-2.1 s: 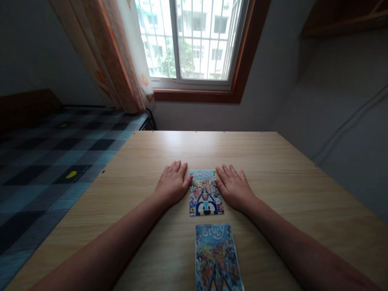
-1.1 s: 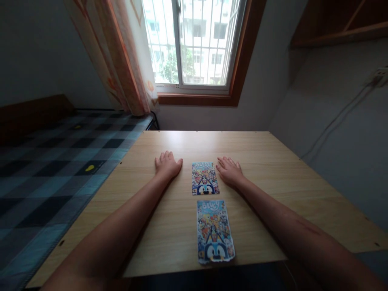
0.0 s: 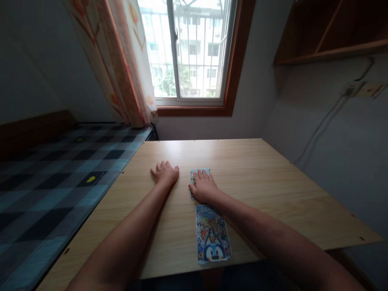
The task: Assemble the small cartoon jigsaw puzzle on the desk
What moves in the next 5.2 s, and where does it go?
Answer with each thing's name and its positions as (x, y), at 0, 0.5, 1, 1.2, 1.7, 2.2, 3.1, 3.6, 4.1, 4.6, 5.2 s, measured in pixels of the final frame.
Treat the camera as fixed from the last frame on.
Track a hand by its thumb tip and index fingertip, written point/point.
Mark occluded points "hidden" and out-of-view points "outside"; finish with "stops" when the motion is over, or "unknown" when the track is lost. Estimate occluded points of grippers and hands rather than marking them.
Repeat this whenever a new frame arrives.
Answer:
small Bluey cartoon jigsaw puzzle: (202, 183) (228, 173) (250, 168) (251, 168) (262, 158) (264, 153) stops
crinkled Bluey picture sheet: (212, 233) (212, 233) (212, 233) (212, 233) (212, 233) (212, 233) (212, 233) (215, 224) (285, 185) (278, 171) (278, 170)
right hand: (189, 185)/(194, 172) (218, 175)/(219, 165) (251, 179)/(248, 170) (253, 183)/(253, 174) (258, 165)/(264, 161) (255, 155)/(264, 154) (236, 187)/(236, 170) (213, 258)/(207, 230) (282, 190)/(278, 188) (278, 175)/(273, 170) (279, 174)/(277, 166)

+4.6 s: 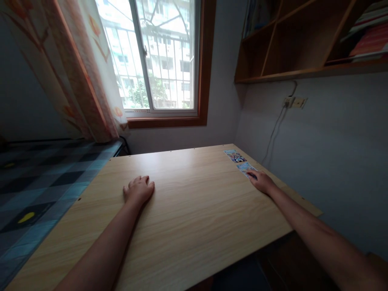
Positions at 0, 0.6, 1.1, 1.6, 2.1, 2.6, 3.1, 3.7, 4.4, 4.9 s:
left hand: (152, 182)/(148, 178) (152, 182)/(149, 179) (150, 182)/(148, 179) (148, 182)/(145, 181) (137, 184)/(134, 181) (103, 197)/(104, 198) (126, 186)/(116, 187) (117, 189)/(105, 189) (116, 185)/(107, 178) unknown
right hand: (250, 176)/(246, 172) (251, 175)/(249, 168) (249, 174)/(248, 166) (249, 174)/(249, 166) (251, 171)/(252, 165) (251, 171)/(253, 165) (252, 172)/(253, 166) (253, 172)/(253, 166) (253, 172)/(253, 166) (259, 175)/(255, 177)

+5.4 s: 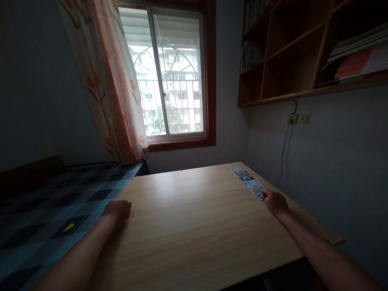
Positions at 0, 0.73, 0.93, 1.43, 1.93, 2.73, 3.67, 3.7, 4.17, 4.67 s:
left hand: (128, 213)/(126, 215) (146, 201)/(149, 200) (148, 202)/(151, 200) (151, 190)/(151, 201) unknown
right hand: (265, 195)/(263, 198) (264, 198)/(261, 201) (254, 200)/(252, 205) (222, 198)/(219, 189) (216, 191)/(216, 185) stops

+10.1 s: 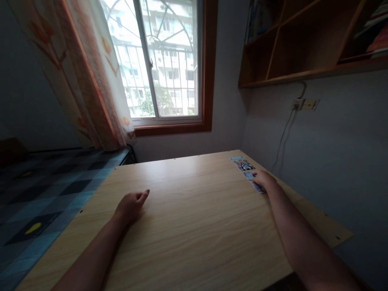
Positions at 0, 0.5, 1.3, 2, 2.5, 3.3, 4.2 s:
crinkled Bluey picture sheet: (255, 182) (253, 183) (180, 230) (189, 241) stops
left hand: (149, 191)/(139, 204) (149, 192)/(139, 205) (158, 196)/(149, 208) (159, 195)/(152, 205) (154, 194)/(154, 196) (151, 195)/(151, 191) (151, 195)/(152, 191)

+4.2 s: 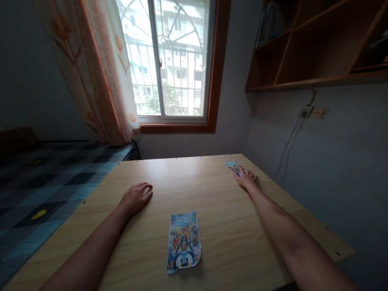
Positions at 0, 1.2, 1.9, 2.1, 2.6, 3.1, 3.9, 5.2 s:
small Bluey cartoon jigsaw puzzle: (237, 169) (190, 192) (188, 192) (188, 192) (189, 191) (184, 196) (184, 198) (184, 200)
left hand: (152, 192)/(152, 188) (152, 191)/(152, 187) (169, 180)/(167, 180) (176, 184)/(175, 178) (178, 186)/(178, 180) (177, 187)/(177, 183) (176, 187)/(176, 185) (178, 188)/(175, 186)
right hand: (234, 173)/(241, 166) (200, 196)/(198, 191) (192, 193)/(192, 185) (192, 187)/(193, 181) (185, 183)/(186, 177) (183, 183)/(182, 180) (182, 184)/(180, 183) (181, 187)/(180, 186)

